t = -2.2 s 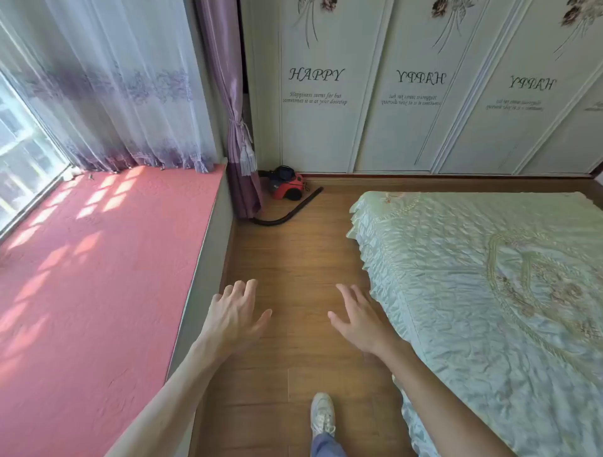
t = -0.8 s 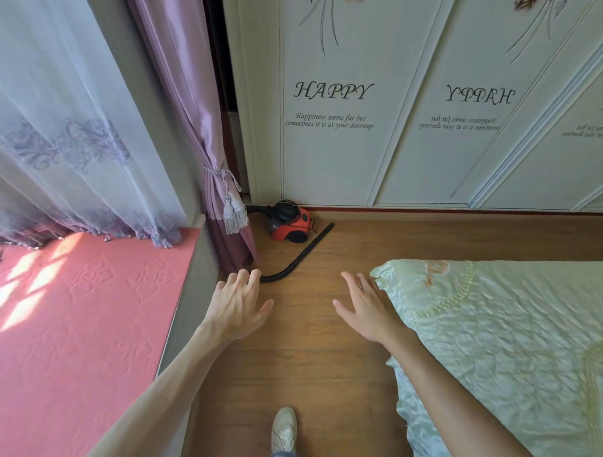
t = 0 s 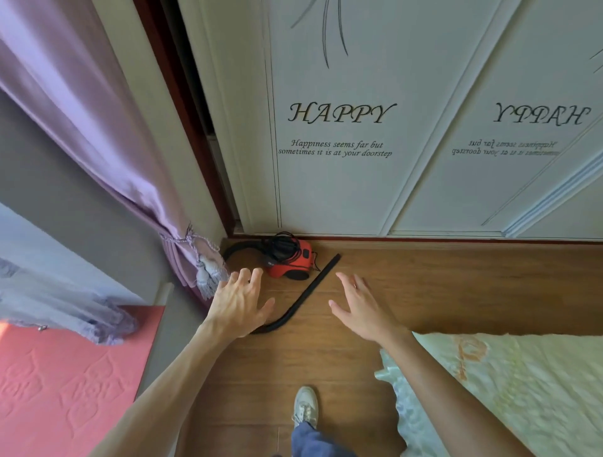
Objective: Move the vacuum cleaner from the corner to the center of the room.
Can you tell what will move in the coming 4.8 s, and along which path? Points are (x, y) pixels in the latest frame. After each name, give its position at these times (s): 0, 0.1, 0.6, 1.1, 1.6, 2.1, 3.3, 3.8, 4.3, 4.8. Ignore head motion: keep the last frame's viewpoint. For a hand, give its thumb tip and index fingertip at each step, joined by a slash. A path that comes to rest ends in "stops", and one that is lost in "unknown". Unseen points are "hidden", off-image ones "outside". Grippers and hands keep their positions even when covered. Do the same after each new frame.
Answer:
left hand: (274, 298)/(258, 272) (275, 278)/(260, 255) (279, 232)/(265, 218) (273, 205)/(261, 194) (277, 213)/(261, 211) (282, 250)/(272, 252) (291, 300)/(296, 309) (290, 305)/(291, 312) (292, 294)/(291, 301) (301, 279)/(295, 285)
right hand: (330, 298)/(340, 270) (329, 280)/(337, 256) (321, 236)/(327, 218) (309, 202)/(313, 189) (304, 200)/(301, 191) (292, 231)/(289, 223) (287, 265)/(282, 240) (286, 260)/(280, 238) (283, 250)/(278, 237) (285, 249)/(282, 247)

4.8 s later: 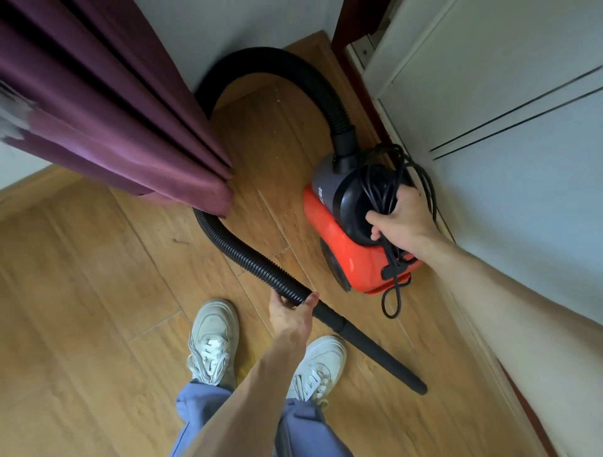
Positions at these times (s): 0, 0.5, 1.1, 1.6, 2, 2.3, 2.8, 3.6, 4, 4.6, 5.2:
red and black vacuum cleaner: (362, 221) (391, 280) outside outside hidden hidden hidden hidden hidden hidden hidden
black power plug with cord: (386, 150) (448, 200) (599, 440) outside hidden hidden hidden hidden hidden hidden hidden
left hand: (319, 296)/(298, 286) (349, 331)/(322, 307) outside/(361, 446) outside unknown
right hand: (374, 218)/(373, 208) (408, 291)/(412, 283) outside outside unknown

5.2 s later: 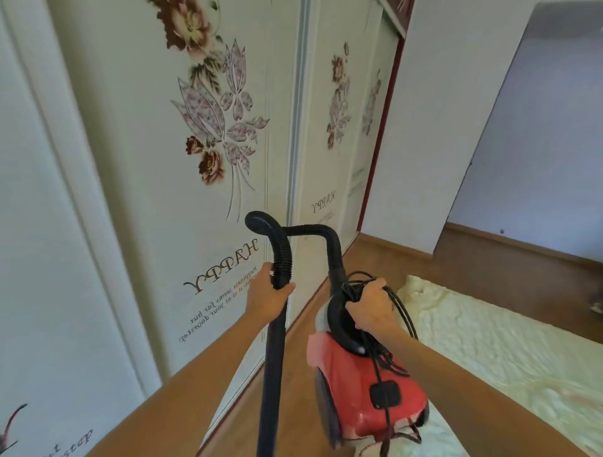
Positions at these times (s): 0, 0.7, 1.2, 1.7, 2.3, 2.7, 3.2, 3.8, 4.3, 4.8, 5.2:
red and black vacuum cleaner: (363, 363) (381, 313) (404, 268) (400, 249) (400, 218) (411, 208) (420, 196) (429, 187) (448, 188) (475, 188) (494, 193)
left hand: (294, 283)/(282, 272) (353, 247)/(344, 233) (378, 221)/(372, 212) (382, 211)/(377, 204) (385, 190)/(381, 184) (394, 182)/(390, 178) (406, 174)/(401, 170) (421, 169)/(419, 165) (441, 171)/(439, 167) (469, 173)/(467, 170) (491, 181)/(489, 178)
right hand: (346, 305)/(369, 288) (390, 275)/(412, 261) (408, 243)/(426, 233) (408, 227)/(424, 220) (409, 201)/(422, 196) (417, 193)/(429, 188) (427, 182)/(437, 179) (438, 177)/(447, 174) (457, 180)/(467, 177) (484, 181)/(494, 179) (505, 186)/(515, 183)

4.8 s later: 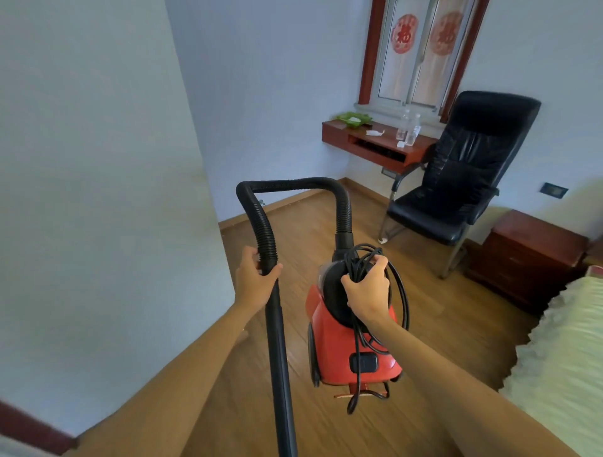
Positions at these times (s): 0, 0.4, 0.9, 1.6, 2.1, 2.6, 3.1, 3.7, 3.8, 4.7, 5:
red and black vacuum cleaner: (351, 323) (357, 279) (370, 241) (385, 207) (377, 201) (366, 211) (365, 233) (362, 248) (361, 250) (363, 256) (364, 257)
left hand: (282, 264)/(266, 255) (307, 224)/(296, 216) (329, 191)/(322, 184) (349, 172)/(342, 169) (346, 175)/(340, 174) (337, 195)/(331, 195) (337, 224)/(333, 223) (334, 245)/(329, 245) (332, 247)/(327, 247) (325, 260)/(321, 260) (323, 262)/(320, 264)
right hand: (344, 277)/(366, 258) (354, 234)/(371, 221) (371, 200)/(387, 192) (384, 178)/(393, 171) (377, 176)/(384, 170) (366, 190)/(371, 185) (363, 218)/(364, 214) (358, 232)/(360, 226) (358, 233)/(359, 228) (358, 239)/(360, 234) (358, 239)/(361, 234)

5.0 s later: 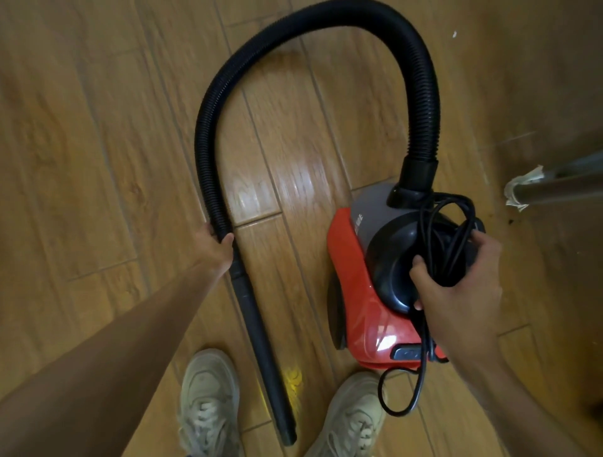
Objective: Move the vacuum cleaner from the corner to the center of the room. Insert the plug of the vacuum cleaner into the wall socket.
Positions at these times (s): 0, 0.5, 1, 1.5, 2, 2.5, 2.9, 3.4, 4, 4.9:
red and black vacuum cleaner: (396, 278) (391, 281) (416, 290) stops
left hand: (229, 233)/(220, 227) (234, 238)/(210, 234) (250, 307)/(252, 316) outside unknown
right hand: (415, 257)/(457, 228) (408, 280)/(452, 242) (503, 253)/(489, 256) outside unknown

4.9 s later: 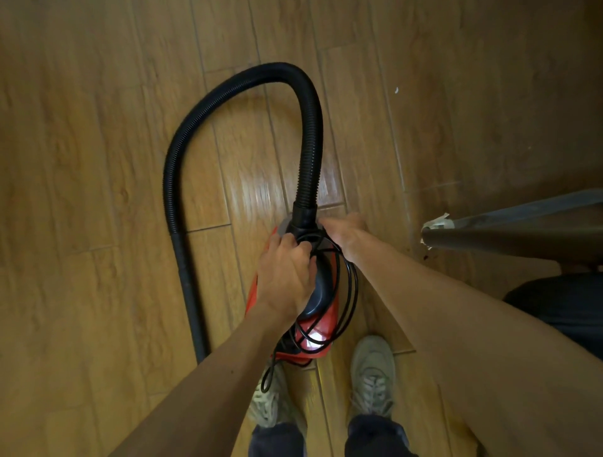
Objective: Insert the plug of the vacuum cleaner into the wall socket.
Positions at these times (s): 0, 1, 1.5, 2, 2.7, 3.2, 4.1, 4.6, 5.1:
black power plug with cord: (322, 227) (403, 172) hidden hidden hidden hidden hidden hidden hidden
left hand: (312, 251)/(306, 251) (316, 329)/(324, 333) unknown
right hand: (317, 219)/(331, 222) (386, 168)/(387, 202) unknown

